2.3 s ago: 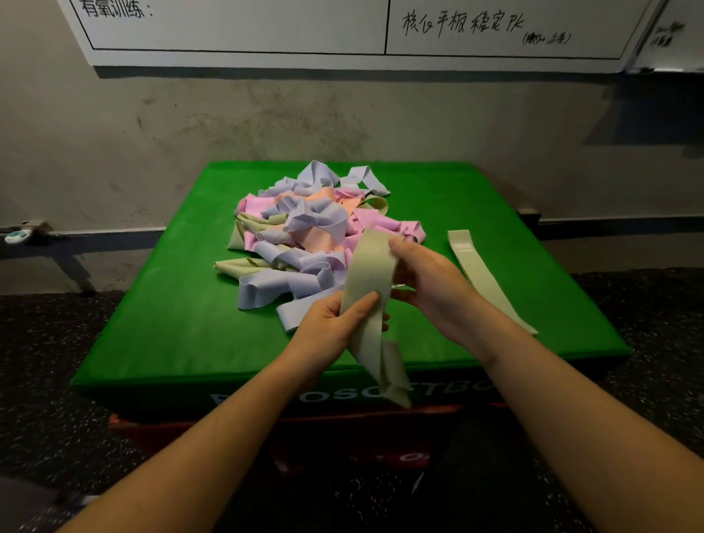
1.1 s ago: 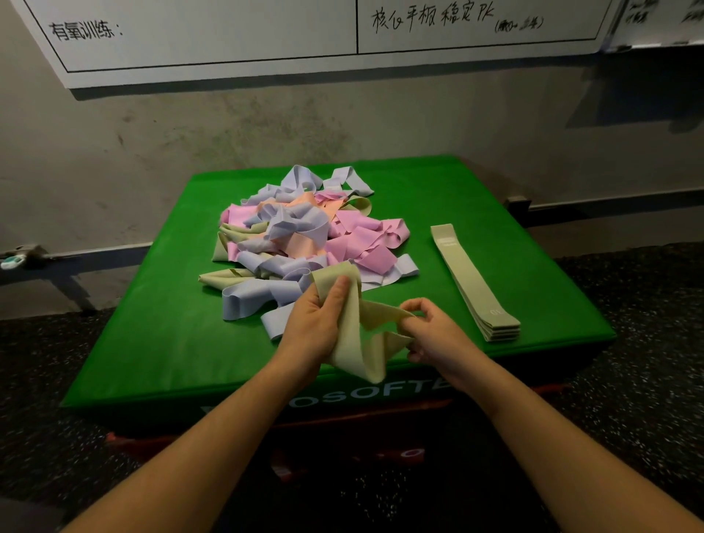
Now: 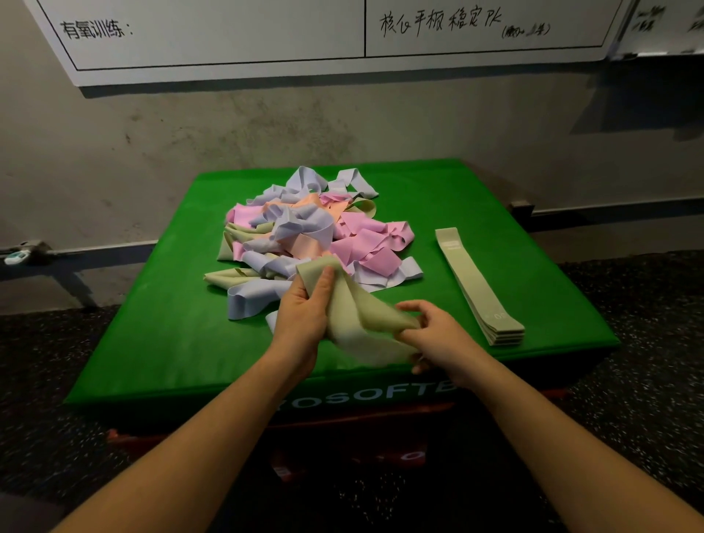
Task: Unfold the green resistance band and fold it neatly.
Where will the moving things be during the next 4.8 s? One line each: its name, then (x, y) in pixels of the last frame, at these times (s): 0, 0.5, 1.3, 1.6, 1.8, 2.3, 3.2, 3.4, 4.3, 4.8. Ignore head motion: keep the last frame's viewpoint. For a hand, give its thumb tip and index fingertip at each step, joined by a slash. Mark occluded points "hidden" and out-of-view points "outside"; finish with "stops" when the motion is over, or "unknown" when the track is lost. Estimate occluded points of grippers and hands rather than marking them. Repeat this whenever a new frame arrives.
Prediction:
green resistance band: (357, 315) (344, 312) (364, 290) (390, 275) (414, 266) (472, 271) stops
left hand: (328, 267)/(334, 263) (301, 257)/(307, 258) (330, 250)/(325, 242) (363, 243)/(354, 230) (390, 230)/(385, 225) (451, 232)/(443, 216) (445, 228)/(443, 219) (420, 236)/(419, 227) (205, 308)/(209, 298) (208, 303)/(205, 299)
right hand: (398, 335)/(391, 313) (394, 315)/(379, 289) (426, 323)/(400, 313) (440, 320)/(430, 308) (469, 310)/(458, 296) (513, 310)/(501, 305) (505, 314)/(495, 302) (486, 307)/(478, 297) (296, 293)/(282, 291) (225, 275)/(206, 273)

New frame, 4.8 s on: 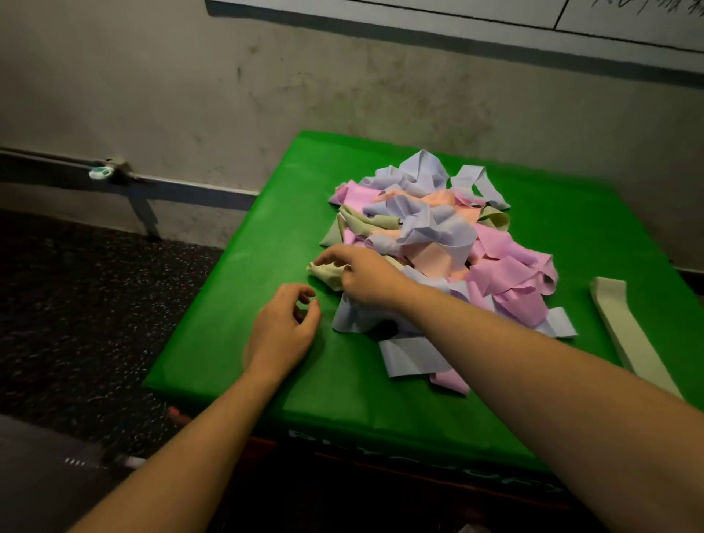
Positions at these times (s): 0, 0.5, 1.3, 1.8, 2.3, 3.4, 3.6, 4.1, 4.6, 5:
green resistance band: (329, 274) (328, 287) (370, 264) (493, 392) (539, 460) (545, 456) (539, 457) (524, 453) (520, 442) (570, 464)
left hand: (315, 303)/(313, 297) (323, 302)/(308, 293) (345, 264)/(355, 258) (474, 373)/(492, 354) (605, 457)/(562, 453) (587, 456)/(561, 474) (580, 510)/(544, 469) (520, 413)/(528, 427) (520, 441)/(507, 439) (631, 447)/(597, 402)
right hand: (344, 275)/(320, 266) (344, 285)/(347, 281) (412, 255)/(402, 255) (617, 401)/(629, 428) (683, 481)/(634, 467) (671, 469)/(655, 463) (663, 459)/(666, 479) (641, 510)/(612, 499) (641, 453)/(629, 456) (616, 418)/(596, 437)

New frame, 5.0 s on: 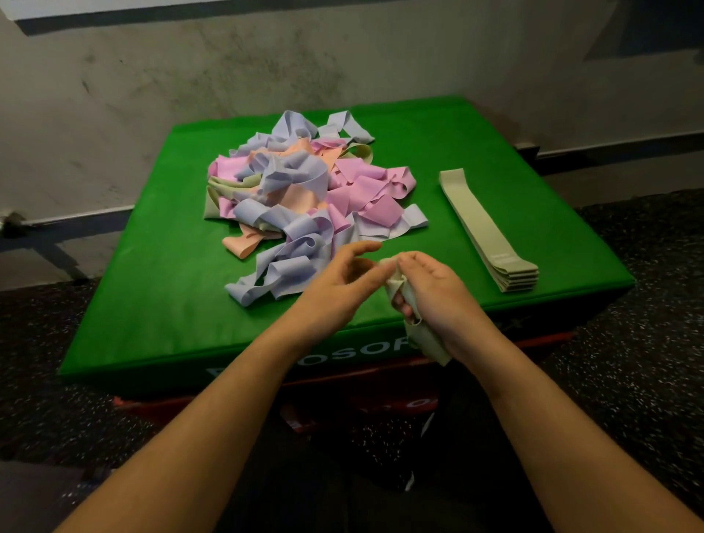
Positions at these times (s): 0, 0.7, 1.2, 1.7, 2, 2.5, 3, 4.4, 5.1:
green resistance band: (409, 308) (401, 308) (389, 301) (386, 295) (400, 312) (381, 292) (384, 272) (346, 277) (344, 266)
left hand: (391, 263)/(388, 249) (386, 269)/(387, 270) (375, 266)/(377, 274) (376, 272)/(372, 270) (387, 265)/(385, 267) (371, 257)/(363, 243) (378, 263)/(391, 258) (311, 230)/(316, 219) (322, 224)/(319, 213)
right hand: (399, 254)/(385, 271) (405, 263)/(384, 276) (408, 270)/(394, 284) (415, 258)/(389, 264) (382, 279)/(371, 271) (395, 255)/(387, 240) (391, 219)/(388, 202) (394, 276)/(382, 276) (359, 292)/(358, 278)

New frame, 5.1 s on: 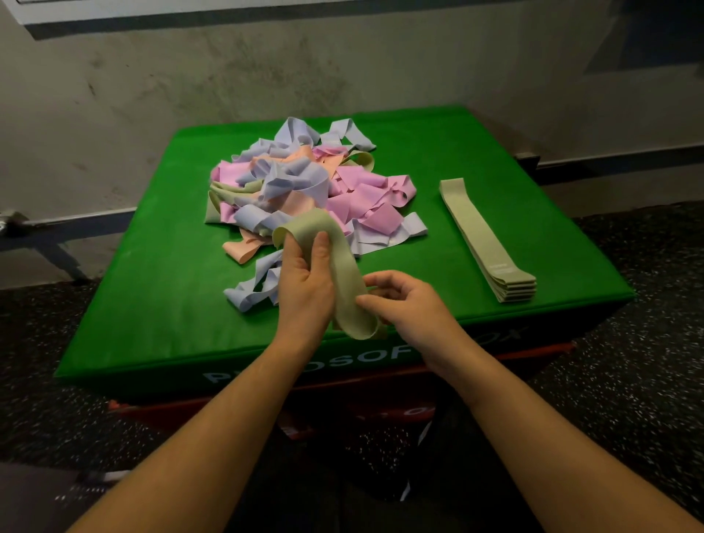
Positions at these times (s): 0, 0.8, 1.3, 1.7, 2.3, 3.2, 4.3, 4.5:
green resistance band: (342, 275) (345, 284) (366, 270) (371, 263) (377, 254) (448, 217) (463, 244) (459, 192)
left hand: (321, 233)/(318, 221) (327, 246)/(301, 227) (355, 237)/(328, 209) (361, 224)/(324, 198) (374, 218)/(333, 191) (435, 184)/(421, 168) (453, 195)/(442, 170) (451, 185)/(446, 168)
right hand: (357, 301)/(356, 286) (388, 341)/(376, 304) (418, 289)/(437, 296) (420, 268)/(420, 266) (431, 292)/(429, 259) (517, 249)/(501, 239) (515, 282)/(506, 279) (522, 270)/(510, 265)

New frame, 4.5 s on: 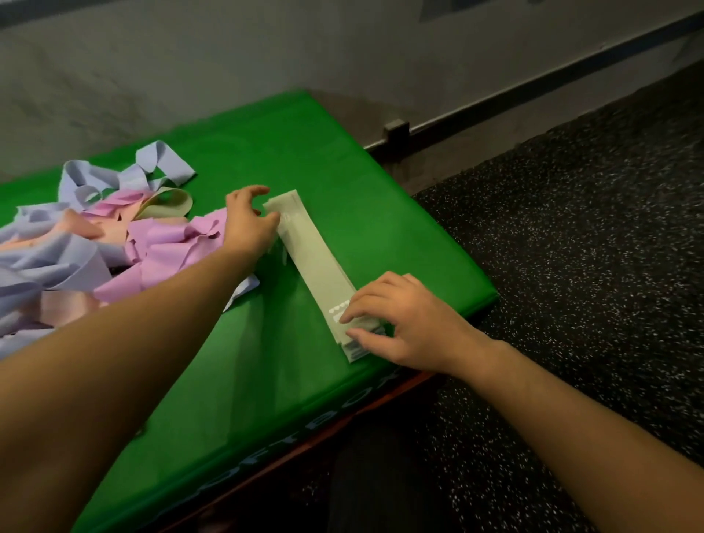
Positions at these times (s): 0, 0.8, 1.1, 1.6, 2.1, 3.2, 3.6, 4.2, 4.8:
green resistance band: outside outside outside outside outside outside (65, 365) (158, 474) (154, 472)
left hand: (276, 211)/(265, 189) (58, 382)/(70, 361) outside outside outside outside outside (63, 514)/(90, 482) outside/(30, 522)
right hand: (349, 330)/(342, 319) (147, 391)/(140, 380) (44, 386)/(28, 382) outside outside outside (43, 313)/(12, 328) (18, 498)/(45, 449) (137, 449)/(130, 481)

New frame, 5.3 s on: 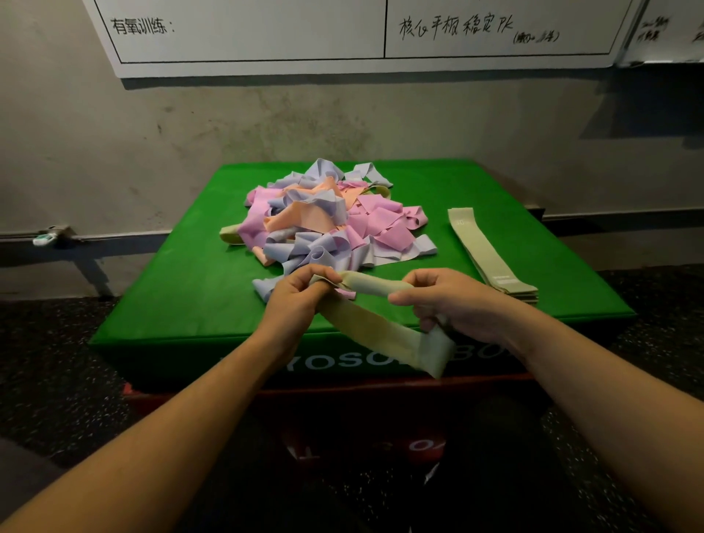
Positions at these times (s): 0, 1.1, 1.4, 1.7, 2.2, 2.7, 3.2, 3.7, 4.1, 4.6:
green resistance band: (385, 321) (388, 320) (400, 320) (379, 304) (381, 315) (384, 303) (390, 300) (379, 266) (372, 255) (375, 260)
left hand: (330, 286)/(342, 284) (375, 288)/(388, 284) (371, 286)/(378, 283) (375, 290)/(364, 235) (378, 278)/(369, 272) (389, 260)/(375, 247) (390, 272)/(393, 258) (354, 227)/(353, 219) (334, 222)/(335, 221) (339, 241)/(336, 240)
right hand: (387, 306)/(398, 298) (401, 254)/(407, 260) (397, 291)/(400, 281) (401, 267)/(383, 278) (372, 293)/(366, 303) (389, 249)/(387, 239) (396, 225)/(400, 205) (391, 300)/(409, 275) (414, 275)/(408, 274) (425, 271)/(415, 254)

